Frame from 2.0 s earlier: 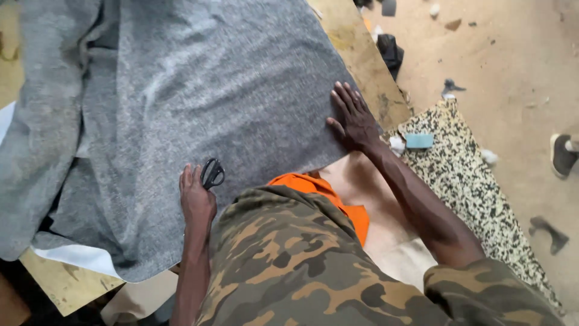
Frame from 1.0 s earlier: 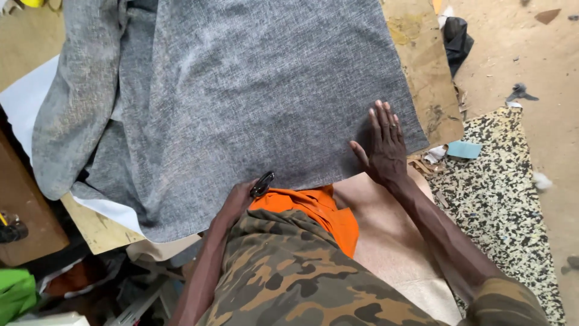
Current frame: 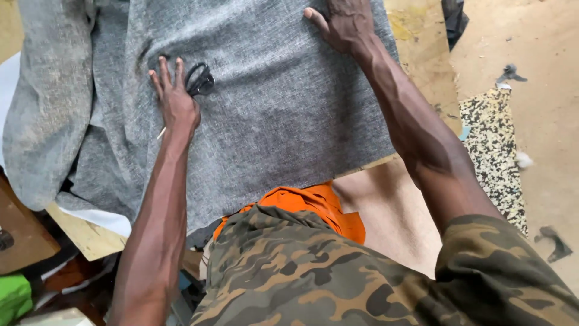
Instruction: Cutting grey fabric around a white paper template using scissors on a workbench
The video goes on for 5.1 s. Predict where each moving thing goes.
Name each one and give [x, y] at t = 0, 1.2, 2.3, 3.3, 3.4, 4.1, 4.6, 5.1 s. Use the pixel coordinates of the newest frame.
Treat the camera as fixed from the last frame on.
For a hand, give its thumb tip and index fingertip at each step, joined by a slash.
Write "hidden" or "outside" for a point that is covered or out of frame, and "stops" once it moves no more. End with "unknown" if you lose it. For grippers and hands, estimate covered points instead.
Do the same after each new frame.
black-handled scissors: [193, 89] [277, 181] [176, 49] outside outside [331, 7] [274, 6] outside
yellow tape measure: outside outside outside outside outside outside [85, 67] [153, 64]
large grey fabric: [217, 100] [203, 114] [148, 47] [56, 41] [80, 58] [105, 66] [105, 66] [127, 80]
left hand: [174, 98]/[176, 57] [258, 179]/[277, 153] [163, 47]/[165, 22] outside [138, 3]/outside outside [55, 50]/[89, 51] [156, 63]/[147, 50]
right hand: [305, 9]/[325, 3] [264, 117]/[265, 80] outside [313, 13]/[329, 15] [318, 9]/[333, 15] [321, 11]/[334, 12] [249, 21]/[258, 39] outside

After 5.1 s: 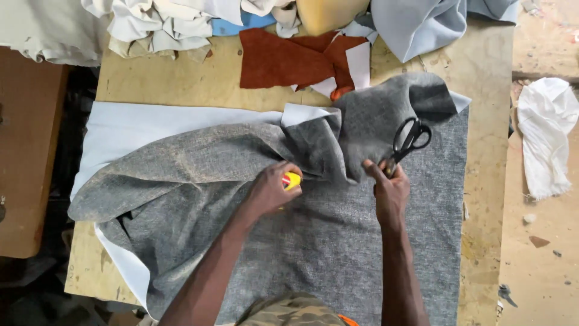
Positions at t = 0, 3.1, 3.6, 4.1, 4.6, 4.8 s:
black-handled scissors: [400, 152] [483, 266] stops
yellow tape measure: [290, 181] [364, 153] [313, 294] [332, 298] [370, 296] outside
large grey fabric: [303, 213] [294, 320] stops
white template piece with rust-orange reverse: [303, 62] [394, 222] [386, 230] [389, 230] [422, 272] outside
left hand: [299, 187]/[297, 174] [400, 141]/[381, 133] [344, 289]/[332, 275] [364, 293]/[358, 287] [392, 307]/[390, 298] outside
right hand: [365, 162]/[376, 175] [447, 285]/[450, 279] [433, 311]/[431, 307] [433, 320]/[435, 315] outside outside

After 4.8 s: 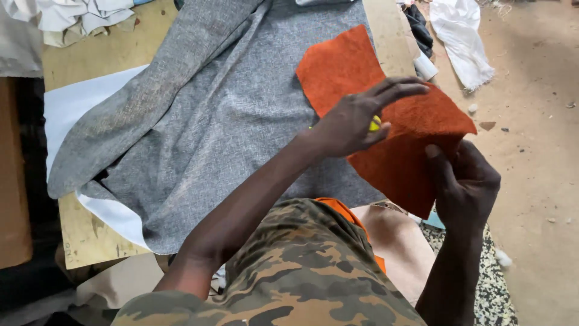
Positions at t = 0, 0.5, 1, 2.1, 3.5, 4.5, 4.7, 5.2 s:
yellow tape measure: [374, 124] [351, 182] [329, 137] [333, 187] [292, 104] [303, 25] [305, 10] hidden
large grey fabric: [222, 122] [222, 122] [222, 122] [222, 122] [222, 122] [245, 123] [227, 117] [227, 117]
white template piece with rust-orange reverse: [394, 127] [449, 159] [366, 92] [347, 103] [348, 106] [348, 106] [348, 106] [338, 102]
left hand: [383, 130]/[421, 94] [365, 189]/[371, 153] [348, 135]/[330, 147] [349, 174]/[340, 177] [304, 102]/[297, 103] outside [311, 5]/outside [323, 4]/[323, 1]
right hand: [434, 148]/[437, 146] [507, 184]/[510, 179] outside [397, 152]/[398, 151] [381, 129]/[384, 125] outside outside [395, 111]/[401, 104]

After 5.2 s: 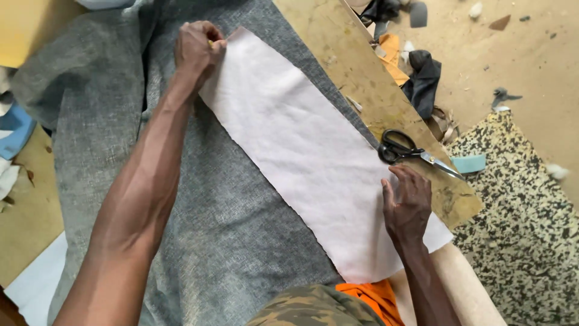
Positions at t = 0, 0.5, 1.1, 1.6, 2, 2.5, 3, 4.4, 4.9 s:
white template piece with rust-orange reverse: [308, 154] [311, 150] [311, 151] [323, 156] [334, 172] [336, 181] [327, 189] [321, 164] [321, 164]
left hand: [223, 43]/[221, 41] [214, 25]/[212, 30] [239, 98]/[220, 79] [348, 272]/[331, 268] [347, 287]/[335, 288] [351, 303]/[346, 302] [344, 278]/[334, 279] [328, 275]/[303, 244] [323, 268]/[303, 239]
right hand: [385, 179]/[390, 167] [393, 177]/[399, 175] [422, 202]/[427, 197] [446, 235]/[453, 229] [434, 239]/[442, 234] [431, 221]/[433, 219] [383, 266]/[405, 235] [233, 77]/[233, 39] [230, 148]/[219, 118]

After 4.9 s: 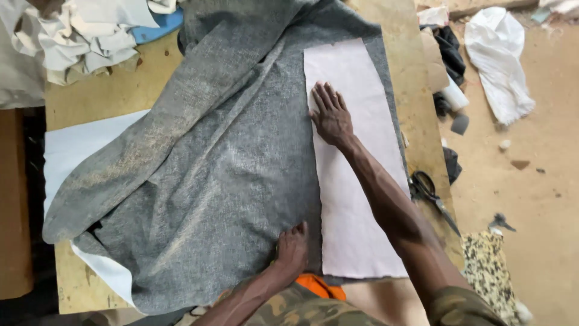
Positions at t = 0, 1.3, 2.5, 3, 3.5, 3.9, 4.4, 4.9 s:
black-handled scissors: [435, 200] [365, 190] [283, 200] stops
left hand: [306, 254]/[303, 220] [255, 239]/[240, 238] unknown
right hand: [311, 105]/[315, 82] [359, 204]/[361, 202] [404, 162]/[409, 165] [413, 159]/[415, 163] [412, 170]/[417, 164] [372, 170]/[398, 154] [383, 213]/[408, 196] [372, 234]/[392, 213]

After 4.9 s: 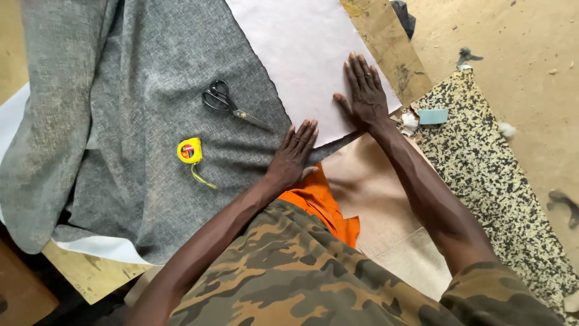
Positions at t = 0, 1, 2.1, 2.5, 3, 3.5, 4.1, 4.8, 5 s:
black-handled scissors: [235, 110] [249, 175] [335, 197] [328, 195] [321, 179] [319, 177] [313, 175] [308, 167] [306, 164]
large grey fabric: [145, 122] [145, 122] [145, 122] [156, 145] [157, 147] [160, 149] [161, 154] stops
left hand: [321, 169]/[318, 131] [242, 187]/[240, 168] [300, 173]/[300, 161] [302, 170]/[299, 167] stops
right hand: [336, 93]/[346, 61] [244, 183]/[252, 182] [335, 201]/[342, 222] [324, 199]/[334, 218] [315, 191]/[324, 200] [316, 190]/[325, 196] [307, 185]/[317, 193] [303, 181]/[312, 190] [302, 176]/[308, 185]

